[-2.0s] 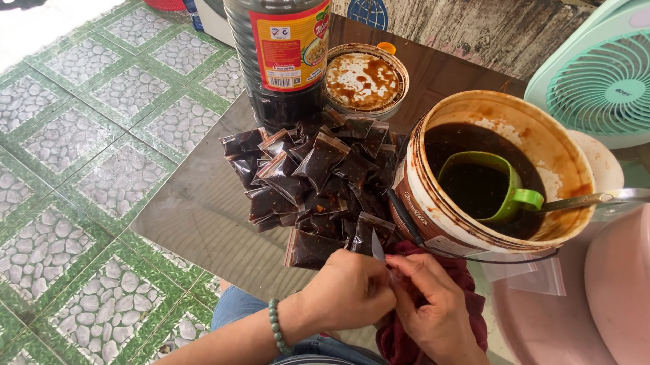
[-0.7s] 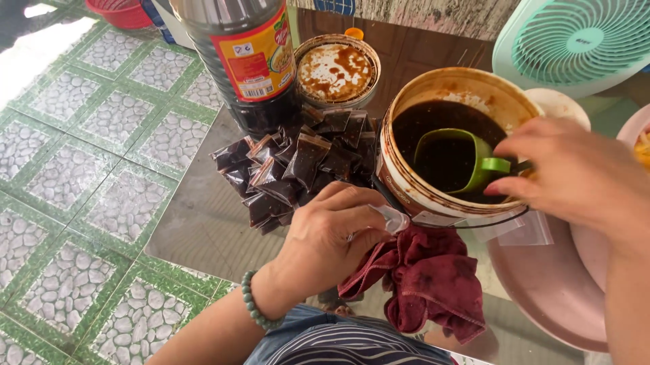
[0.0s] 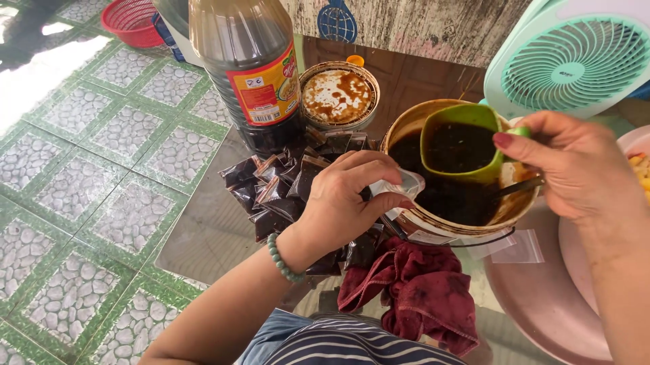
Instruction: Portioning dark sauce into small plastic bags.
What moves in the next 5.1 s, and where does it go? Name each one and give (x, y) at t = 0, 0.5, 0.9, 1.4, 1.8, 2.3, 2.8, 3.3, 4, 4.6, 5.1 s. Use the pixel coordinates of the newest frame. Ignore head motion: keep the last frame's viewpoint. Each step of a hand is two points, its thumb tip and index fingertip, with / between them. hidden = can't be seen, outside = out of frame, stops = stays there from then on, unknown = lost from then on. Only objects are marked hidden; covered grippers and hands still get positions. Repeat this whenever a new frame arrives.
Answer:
green plastic cup: (463, 144) (477, 123) (493, 114) (471, 148) (452, 181) stops
small clear zip bag: (400, 190) (407, 189) (404, 200) (403, 199) (406, 207) (390, 240) (390, 243) (379, 256) (353, 183) (316, 171) (316, 171)
small clear zip bag: (490, 245) (490, 245) (490, 245) (490, 245) (490, 245) (490, 245) (490, 245) (490, 245) (490, 245) (457, 268) (388, 279)
left hand: (403, 202)/(395, 181) (408, 198)/(398, 184) (410, 199)/(398, 190) (405, 201)/(392, 193) (400, 211)/(385, 201) (375, 244)/(382, 223) (384, 235)/(383, 230) (388, 252)/(379, 252) (331, 165)/(336, 154) (411, 258)/(412, 262) (376, 266)/(387, 261)
right hand: (507, 140)/(513, 139) (524, 136)/(557, 138) (542, 131)/(568, 128) (505, 152)/(517, 150) (415, 225)/(417, 184) (407, 254)/(403, 241) (408, 248)/(414, 216) (394, 256)/(397, 222) (488, 264)/(493, 250) (481, 269)/(483, 262) (395, 270)/(400, 238)

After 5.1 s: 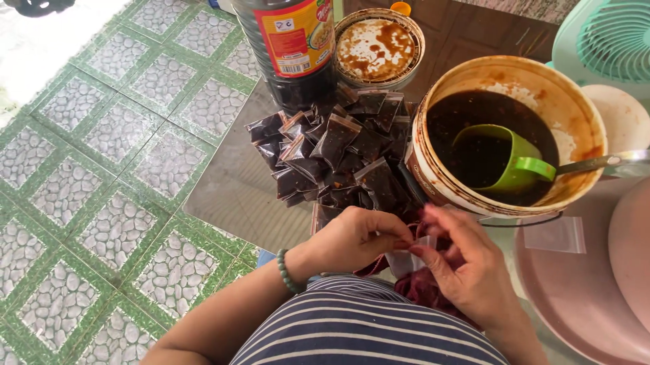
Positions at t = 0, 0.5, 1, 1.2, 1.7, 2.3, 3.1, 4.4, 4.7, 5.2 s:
green plastic cup: (499, 160) (499, 160) (499, 160) (499, 160) (499, 160) (499, 160) (499, 160) (524, 106) (542, 98) (498, 132)
small clear zip bag: (409, 259) (397, 216) (395, 209) (396, 218) (397, 219) (396, 201) (421, 198) (432, 174) (428, 182) (423, 185)
left hand: (396, 243)/(409, 240) (399, 205)/(401, 200) (396, 215)/(399, 207) (395, 212)/(399, 208) (394, 212)/(394, 209) (392, 224)/(388, 224) (408, 217)/(413, 210) (430, 174)/(427, 167) (427, 175)/(423, 167) (423, 177)/(418, 169)
right hand: (418, 250)/(427, 217) (404, 213)/(407, 194) (399, 229)/(401, 205) (404, 228)/(402, 205) (406, 222)/(400, 204) (409, 211)/(411, 196) (470, 199)/(469, 164) (572, 125)/(616, 130) (593, 122)/(640, 119) (536, 133)/(548, 128)

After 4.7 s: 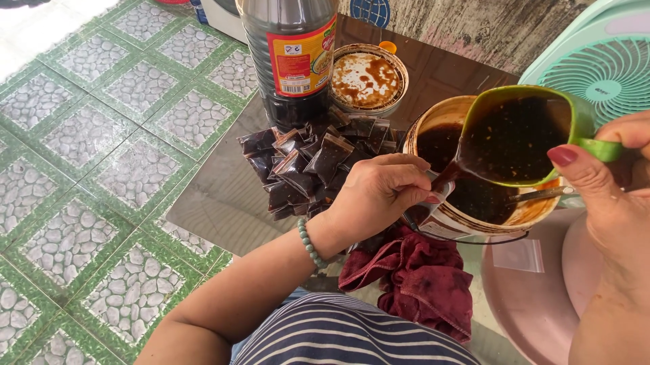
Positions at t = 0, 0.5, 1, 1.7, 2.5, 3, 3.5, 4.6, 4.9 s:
green plastic cup: (522, 136) (481, 162) (480, 181) stops
small clear zip bag: (429, 199) (424, 201) (428, 201) (412, 219) (405, 234) (395, 186) (368, 156) stops
small clear zip bag: (517, 254) (517, 254) (517, 254) (517, 254) (517, 254) (517, 254) (517, 254) (440, 248) (405, 216)
left hand: (428, 193)/(425, 186) (425, 194)/(420, 187) (423, 199)/(424, 191) (405, 208)/(410, 202) (419, 224)/(411, 218) (392, 165)/(389, 166) (415, 206)/(417, 198) (447, 256)/(447, 258) (416, 234)/(421, 238)
right hand: (563, 158)/(597, 159) (515, 165)/(524, 162) (435, 214)/(440, 194) (431, 225)/(448, 188) (420, 230)/(439, 190) (469, 236)/(508, 189) unknown

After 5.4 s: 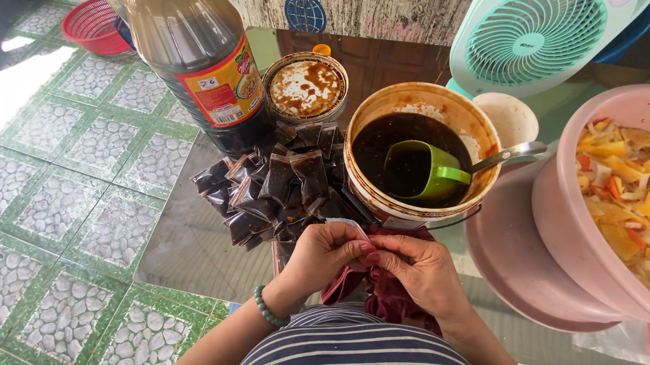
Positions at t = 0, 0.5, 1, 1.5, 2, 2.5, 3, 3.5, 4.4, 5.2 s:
green plastic cup: (424, 171) (424, 171) (424, 171) (424, 171) (415, 171) (409, 144) (424, 132) (432, 127) (411, 170) (411, 170)
small clear zip bag: (350, 232) (359, 240) (360, 246) (376, 264) (335, 209) (350, 199) (361, 206) (363, 203) (372, 214) (366, 225)
left hand: (364, 243)/(368, 248) (361, 245)/(364, 250) (355, 256)/(358, 257) (364, 282)/(372, 263) (338, 218)/(333, 211) (351, 203)/(346, 197) (366, 202)/(358, 194) (358, 202)/(354, 198) (357, 217)/(360, 206) (355, 216)/(354, 212)
right hand: (375, 256)/(369, 238) (372, 254)/(365, 241) (367, 249)/(367, 234) (384, 255)/(376, 241) (433, 187)/(438, 167) (441, 144)/(446, 142) (452, 144)/(480, 144) (481, 122)/(489, 125) (381, 228)/(380, 211) (384, 230)/(382, 196)

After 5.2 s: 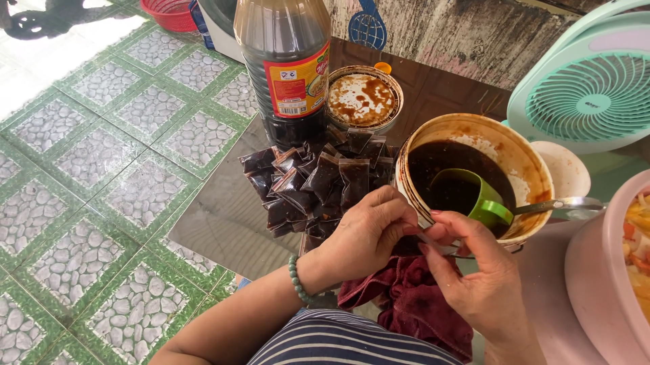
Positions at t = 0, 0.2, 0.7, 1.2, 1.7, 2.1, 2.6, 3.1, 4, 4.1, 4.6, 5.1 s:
green plastic cup: (466, 197) (466, 197) (466, 197) (466, 197) (466, 197) (494, 208) (480, 205) (463, 186) (513, 153) (517, 147) (525, 132) (514, 127)
metal ladle: (557, 204) (557, 204) (557, 204) (557, 204) (557, 204) (557, 204) (641, 201) (615, 186) (585, 211) (589, 216) (546, 181) (592, 198)
small clear zip bag: (416, 239) (415, 242) (414, 249) (385, 176) hidden hidden hidden hidden hidden hidden hidden hidden
left hand: (409, 228)/(410, 224) (411, 235)/(412, 230) (416, 248)/(412, 244) (364, 162)/(366, 163) (411, 177)/(414, 161) (493, 193)/(497, 178) (481, 202)/(468, 188) (478, 167)/(465, 151) (543, 150)/(548, 127) (550, 141)/(554, 116) (557, 110)/(556, 87) (539, 99)/(541, 85)
right hand: (432, 248)/(440, 215) (426, 248)/(431, 219) (422, 259)/(430, 228) (433, 285)/(431, 247) (520, 261)/(514, 237) (499, 186)/(505, 173) (548, 200)/(551, 196) (521, 181)/(515, 177) (534, 198)/(529, 195) (540, 195)/(532, 193) (492, 174)/(492, 168) (549, 194)/(537, 185)

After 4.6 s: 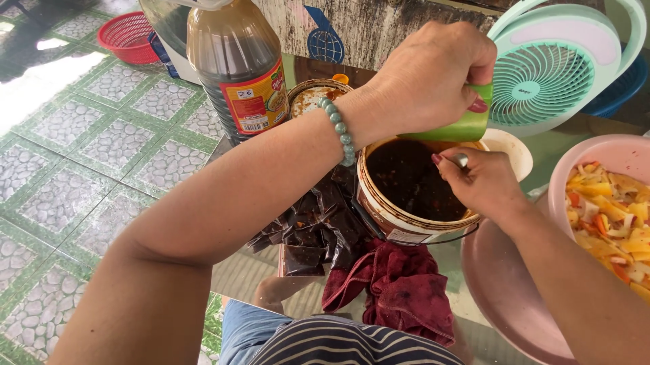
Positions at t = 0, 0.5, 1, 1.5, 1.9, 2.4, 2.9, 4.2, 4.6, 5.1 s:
green plastic cup: (455, 122) (446, 118) (440, 120) (432, 123) (426, 125) (423, 131) (425, 138) (435, 131) stops
metal ladle: (455, 161) (487, 174) (445, 199) (467, 151) (459, 218) (478, 154) (476, 192) (443, 168) (483, 183) (470, 196)
left hand: (477, 100)/(472, 80) (461, 91)/(460, 79) (459, 93)/(453, 81) (452, 97)/(443, 90) (444, 97)/(439, 88) (441, 103)/(433, 96) (439, 110)/(437, 101) (447, 105)/(445, 92) (448, 108)/(442, 95) (443, 103)/(443, 91)
right hand: (442, 164)/(442, 158) (491, 176)/(481, 170) (468, 202)/(455, 189) (462, 148)/(465, 145) (485, 223)/(467, 209) (484, 165)/(474, 156) (496, 188)/(483, 181) (450, 171)/(445, 166) (487, 183)/(482, 179) (481, 188)/(472, 185)

